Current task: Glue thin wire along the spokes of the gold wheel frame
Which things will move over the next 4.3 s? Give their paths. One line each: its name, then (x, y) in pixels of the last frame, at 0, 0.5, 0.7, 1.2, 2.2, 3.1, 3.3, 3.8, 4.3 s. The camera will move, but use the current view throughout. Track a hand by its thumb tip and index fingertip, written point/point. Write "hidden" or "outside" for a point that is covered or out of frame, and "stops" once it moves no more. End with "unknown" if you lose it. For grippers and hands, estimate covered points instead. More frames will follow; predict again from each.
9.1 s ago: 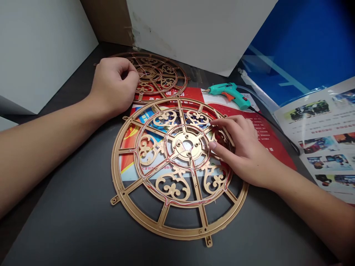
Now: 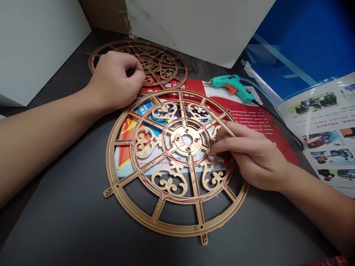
thin wooden stick: (219, 120) (210, 126) (209, 124) (208, 124) (210, 125) (222, 122) (227, 119) (224, 121) (222, 123)
right hand: (231, 145)/(211, 159) (226, 147)/(203, 159) (228, 149)/(207, 160) (224, 145)/(211, 156) (229, 148)/(207, 160) (230, 142)/(208, 156) (233, 140)/(210, 156) (230, 143)/(208, 158) (229, 144)/(209, 159)

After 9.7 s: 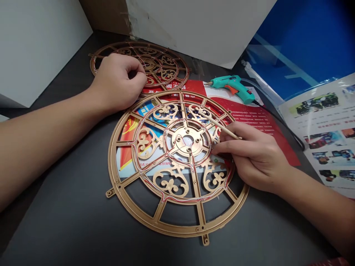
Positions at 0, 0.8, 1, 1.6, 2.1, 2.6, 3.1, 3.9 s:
thin wooden stick: (223, 129) (249, 89) (249, 86) (265, 92) (266, 92) (263, 92) (262, 95) (265, 96)
left hand: (144, 78)/(143, 87) (135, 69)/(136, 80) (137, 59)/(138, 76) (179, 135)/(176, 118) (185, 141)/(178, 124) (183, 143)/(175, 131) (155, 72)/(147, 83) (131, 59)/(128, 76)
right hand: (230, 145)/(210, 158) (228, 129)/(223, 114) (224, 127)/(225, 102) (220, 124)/(238, 87) (221, 126)/(238, 87) (219, 128)/(237, 89) (227, 119)/(236, 92) (229, 125)/(246, 79)

